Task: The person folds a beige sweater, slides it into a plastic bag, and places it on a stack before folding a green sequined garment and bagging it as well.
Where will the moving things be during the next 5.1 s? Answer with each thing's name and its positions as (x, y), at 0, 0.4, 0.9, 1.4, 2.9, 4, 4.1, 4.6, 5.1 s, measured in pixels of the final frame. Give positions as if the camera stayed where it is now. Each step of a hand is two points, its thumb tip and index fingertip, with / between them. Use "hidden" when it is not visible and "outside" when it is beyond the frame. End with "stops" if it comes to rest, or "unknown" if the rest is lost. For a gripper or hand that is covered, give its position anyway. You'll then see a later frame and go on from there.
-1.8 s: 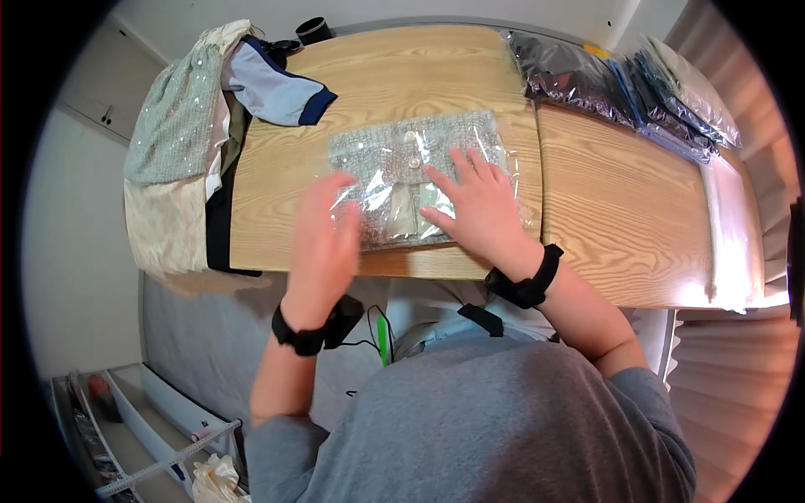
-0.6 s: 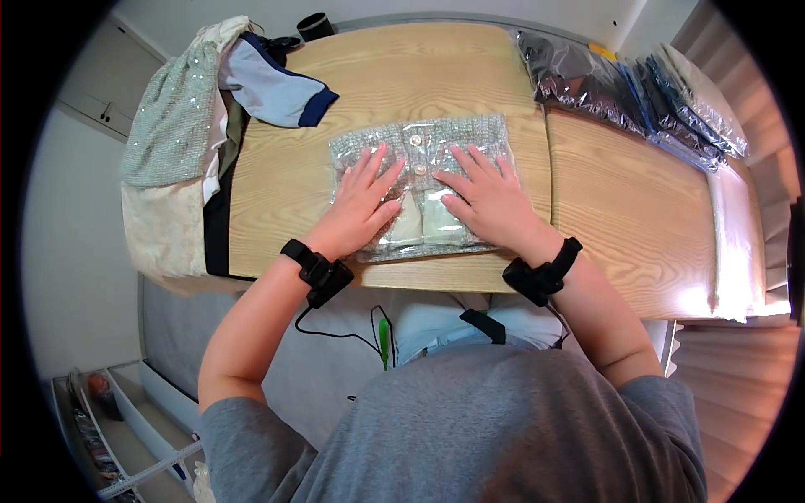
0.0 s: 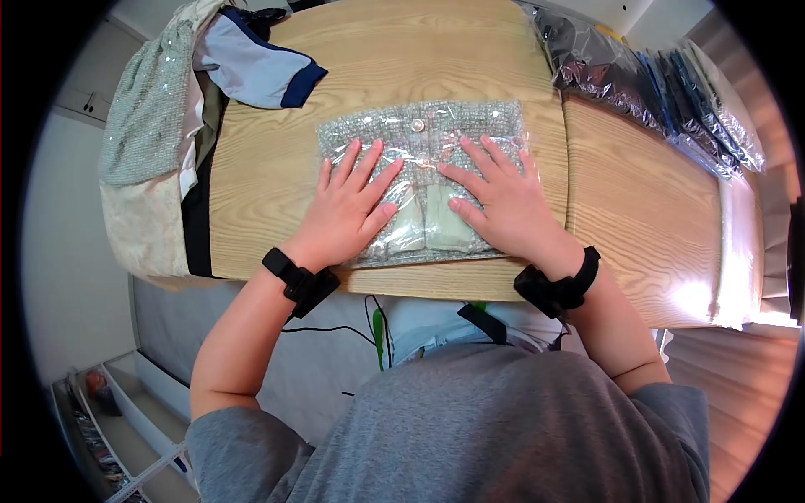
tweed top in clear plastic bag: (424, 184) (426, 183) (429, 184) (419, 167) (445, 223) (437, 210) (438, 211) (448, 215) (443, 217)
left hand: (388, 203)/(397, 160) (363, 189)/(377, 154) (347, 263)/(354, 227) (247, 171)/(272, 151) (423, 289)/(442, 216) (423, 284)/(436, 211) (422, 285)/(435, 213) (312, 196)/(293, 166) (348, 206)/(339, 198)
right hand: (454, 198)/(447, 165) (486, 191)/(472, 157) (529, 262)/(523, 229) (548, 199)/(558, 139) (485, 274)/(458, 224) (482, 263)/(452, 213) (481, 267)/(451, 216) (564, 164)/(566, 141) (526, 191)/(534, 188)

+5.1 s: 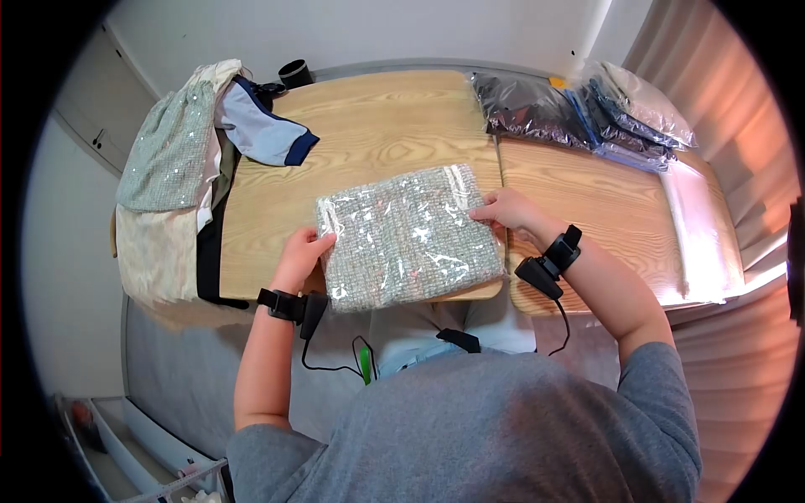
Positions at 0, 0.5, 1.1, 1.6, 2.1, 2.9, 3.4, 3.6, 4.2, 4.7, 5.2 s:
tweed top in clear plastic bag: (406, 239) (412, 240) (515, 107) (531, 101) stops
green sequined tweed skirt: (167, 148) (167, 148) (167, 148) (167, 148) (167, 148) (165, 156) (162, 145) (160, 147) (421, 244) (435, 247) (452, 236)
left hand: (335, 232)/(329, 230) (336, 237)/(319, 220) (457, 100)/(448, 68) (486, 81)/(475, 71) (440, 69)/(427, 67) (206, 216)/(204, 201) (185, 167)/(180, 166) (205, 126)/(202, 122) (507, 288)/(523, 261) (322, 276)/(316, 263) (405, 251)/(405, 201)
right hand: (467, 212)/(477, 212) (473, 209)/(482, 204) (586, 118)/(589, 99) (635, 169)/(629, 159) (627, 187)/(620, 184) (601, 236)/(594, 233) (599, 237)/(593, 233) (598, 237)/(592, 233) (549, 235)/(536, 226) (544, 235)/(530, 226) (504, 240)/(506, 206)

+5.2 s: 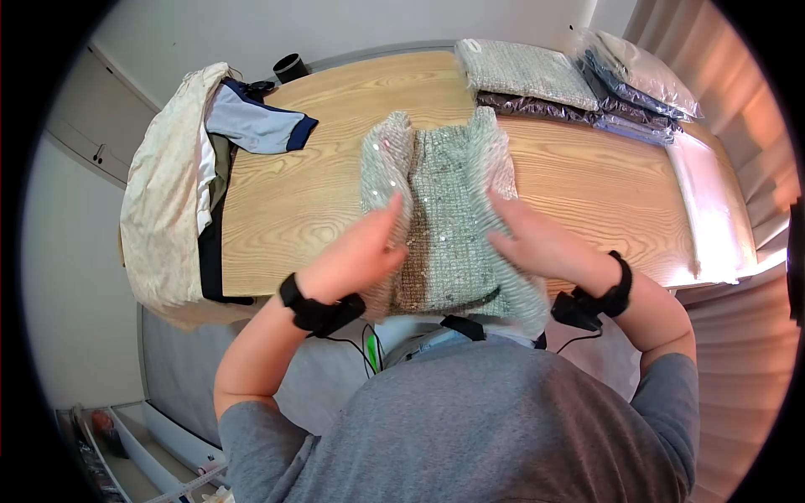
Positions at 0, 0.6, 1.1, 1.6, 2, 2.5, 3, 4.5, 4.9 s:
green sequined tweed skirt: (443, 220) (425, 221) (391, 218) (392, 225) (418, 232) (416, 222) (414, 210) (424, 212) (425, 216)
left hand: (393, 238)/(390, 188) (381, 271)/(370, 224) (384, 287)/(404, 242) (400, 294)/(409, 246) (427, 161)/(445, 139) (420, 147)/(437, 152) (434, 118)/(438, 130) (396, 303)/(409, 241) (396, 303)/(421, 259)
right hand: (496, 222)/(498, 185) (395, 138)/(410, 151) (394, 130)/(387, 135) (436, 122)/(457, 111) (461, 148)/(492, 154) (419, 179)/(425, 171) (439, 229)/(439, 187) (466, 268)/(454, 237) (462, 299)/(444, 261)

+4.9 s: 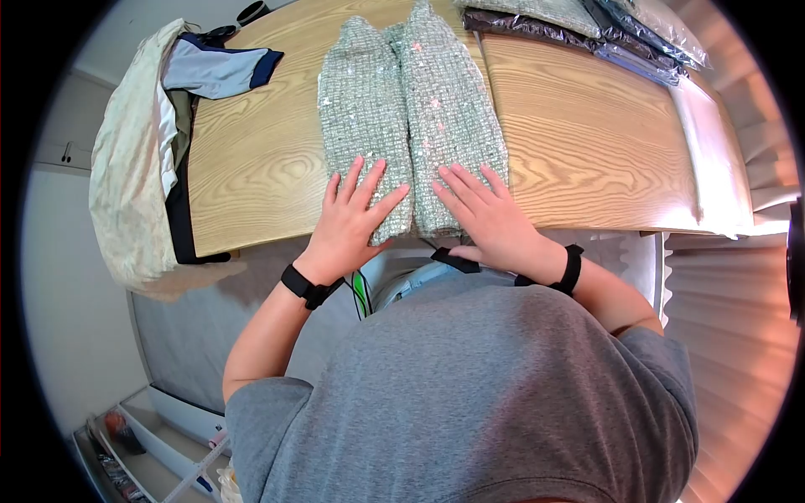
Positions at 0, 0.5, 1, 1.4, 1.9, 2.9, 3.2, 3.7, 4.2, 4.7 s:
green sequined tweed skirt: (413, 128) (409, 141) (409, 157) (412, 166) (421, 114) (420, 114) (419, 119) (417, 123) (417, 123) (422, 132)
left hand: (382, 238)/(408, 185) (364, 263)/(393, 212) (366, 219)/(400, 198) (384, 239)/(400, 217) (361, 123)/(379, 125) (395, 83)/(373, 33) (407, 101)/(383, 56) (427, 98)/(408, 73) (420, 112)/(428, 86) (413, 121)/(421, 94)
right hand: (458, 229)/(435, 186) (482, 228)/(455, 199) (497, 222)/(467, 208) (484, 221)/(459, 216) (466, 69)/(452, 79) (446, 69)/(431, 75) (474, 93)/(439, 70) (445, 85)/(426, 74) (452, 44)/(420, 20) (406, 46)/(402, 47)

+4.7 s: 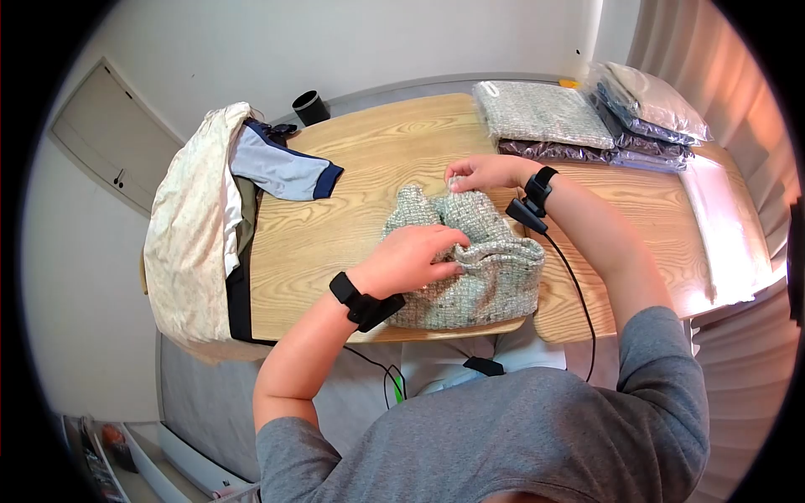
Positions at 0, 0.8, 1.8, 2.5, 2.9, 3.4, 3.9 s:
green sequined tweed skirt: (463, 268) (450, 240) (453, 249) (449, 240) (450, 231) stops
left hand: (457, 265)/(463, 241) (444, 202)/(439, 188) (415, 213)/(408, 193) (407, 317)/(390, 281) (427, 290)/(432, 246) (448, 284)/(431, 251) (449, 262)/(421, 246)
right hand: (450, 186)/(447, 183) (458, 187)/(453, 187) (470, 207)/(469, 189) (509, 278)/(518, 230) (494, 261)/(494, 214) (484, 259)/(503, 219) (491, 230)/(490, 219)

